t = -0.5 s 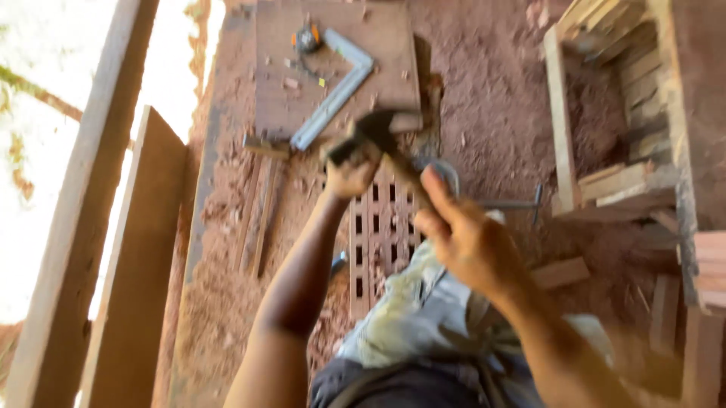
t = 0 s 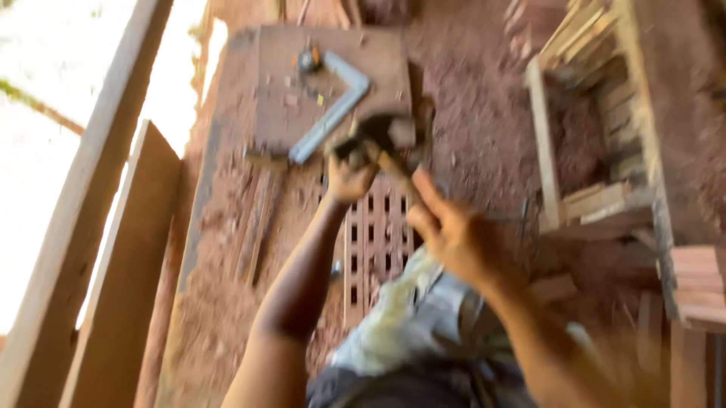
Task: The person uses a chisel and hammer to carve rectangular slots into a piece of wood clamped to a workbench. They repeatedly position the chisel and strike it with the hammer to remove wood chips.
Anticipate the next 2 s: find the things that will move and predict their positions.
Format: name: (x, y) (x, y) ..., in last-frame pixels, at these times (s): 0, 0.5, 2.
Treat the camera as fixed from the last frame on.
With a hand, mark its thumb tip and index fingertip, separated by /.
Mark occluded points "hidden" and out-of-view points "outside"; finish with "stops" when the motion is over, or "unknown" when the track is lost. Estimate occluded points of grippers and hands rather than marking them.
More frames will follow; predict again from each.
claw hammer with wooden handle: (392, 159) (382, 182) (476, 205)
wood-handled chisel: (340, 154) (340, 181) (322, 81)
left hand: (379, 157)/(366, 169) (372, 169)/(371, 167) (335, 96)/(331, 96)
right hand: (422, 216)/(421, 171) (406, 223)/(408, 183) (474, 260)/(491, 225)

